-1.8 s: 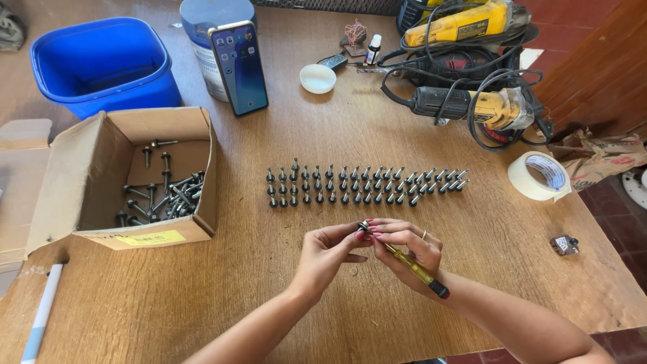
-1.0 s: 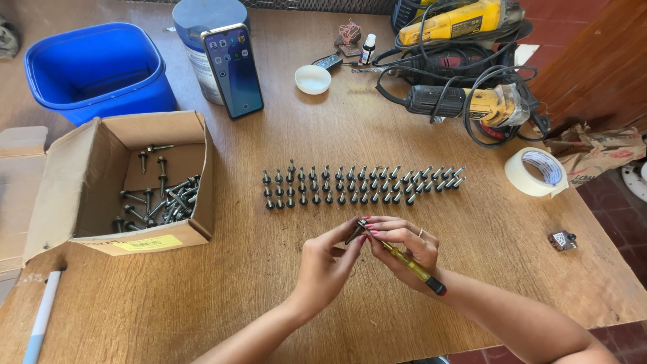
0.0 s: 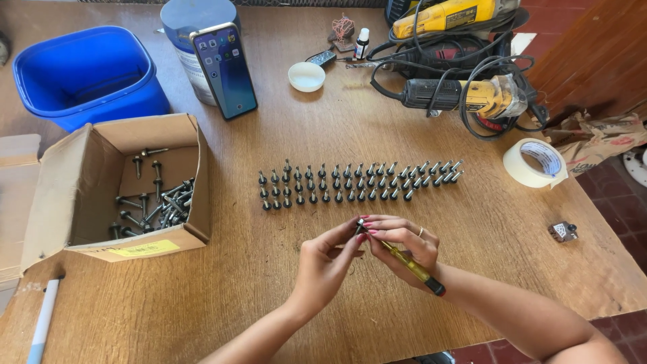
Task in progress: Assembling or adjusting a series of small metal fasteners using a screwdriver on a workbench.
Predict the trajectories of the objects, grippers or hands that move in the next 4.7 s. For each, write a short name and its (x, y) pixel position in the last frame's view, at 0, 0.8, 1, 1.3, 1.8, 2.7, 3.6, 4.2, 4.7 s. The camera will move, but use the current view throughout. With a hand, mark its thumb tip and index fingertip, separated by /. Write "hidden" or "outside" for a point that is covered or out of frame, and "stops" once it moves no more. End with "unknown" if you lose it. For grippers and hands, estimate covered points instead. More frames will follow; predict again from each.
yellow screwdriver with black cap: (409, 263) (393, 250) (393, 247) (393, 242) (398, 242) (413, 246) (416, 250) stops
metal screw with washer: (359, 226) (360, 229) (360, 229) (358, 227) (348, 218) (348, 220) (356, 228) stops
left hand: (362, 244)/(361, 218) (357, 239)/(347, 203) (356, 236)/(348, 200) (357, 238)/(352, 204) (351, 227)/(354, 217) (347, 221)/(364, 228) (352, 230)/(369, 241) stops
right hand: (368, 240)/(374, 238) (358, 241)/(355, 218) (360, 236)/(358, 219) (360, 235)/(362, 218) (361, 230)/(370, 218) (375, 226)/(371, 215) (370, 239)/(370, 232) (371, 239)/(375, 238) (370, 241)/(374, 237)

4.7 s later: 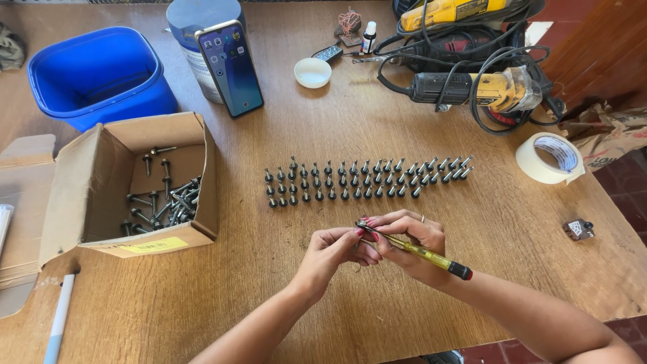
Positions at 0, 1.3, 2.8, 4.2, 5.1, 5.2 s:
left hand: (359, 231)/(376, 244) (359, 232)/(372, 242) (366, 235)/(373, 236) (368, 239)/(369, 231) stops

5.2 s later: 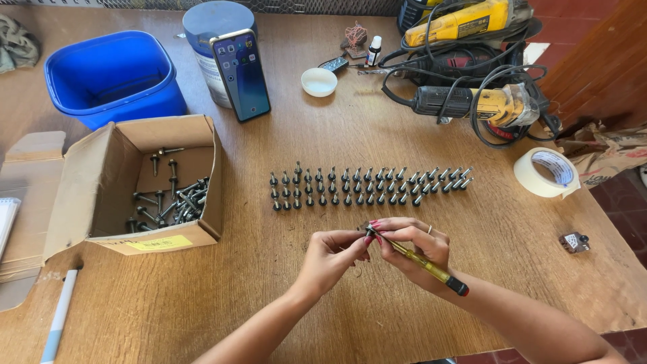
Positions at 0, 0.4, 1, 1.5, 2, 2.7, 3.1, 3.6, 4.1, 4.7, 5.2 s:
left hand: (369, 242)/(371, 234) (363, 241)/(364, 234) (368, 239)/(370, 232) (370, 241)/(369, 234) (373, 245)/(366, 235) (375, 246)/(375, 243) (373, 243)/(371, 243) (377, 247)/(370, 244) (371, 243)/(382, 250) (374, 241)/(375, 246) (377, 249)/(372, 248)

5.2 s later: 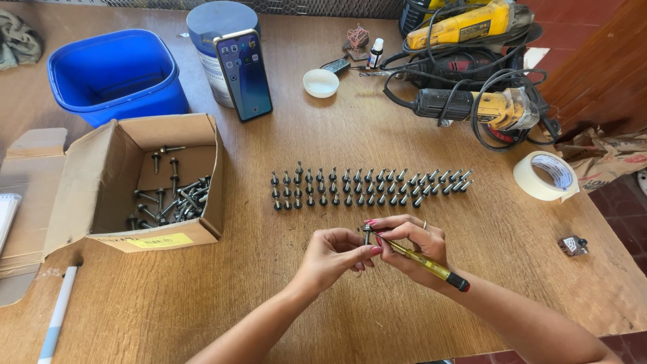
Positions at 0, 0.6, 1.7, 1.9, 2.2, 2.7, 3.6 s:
yellow screwdriver with black cap: (425, 262) (427, 262) (428, 262) (430, 261) (426, 261) (428, 263) (411, 255)
left hand: (377, 250)/(372, 249) (378, 246)/(374, 243) (375, 240)/(376, 243) (369, 237)/(381, 251) (376, 246)/(371, 249) (371, 241)/(384, 249) (366, 236)/(375, 238)
right hand: (376, 239)/(380, 240) (376, 239)/(380, 239) (378, 238)/(382, 239) (381, 238)/(386, 238) (377, 241)/(383, 239) (379, 242)/(384, 240) (374, 233)/(372, 222)

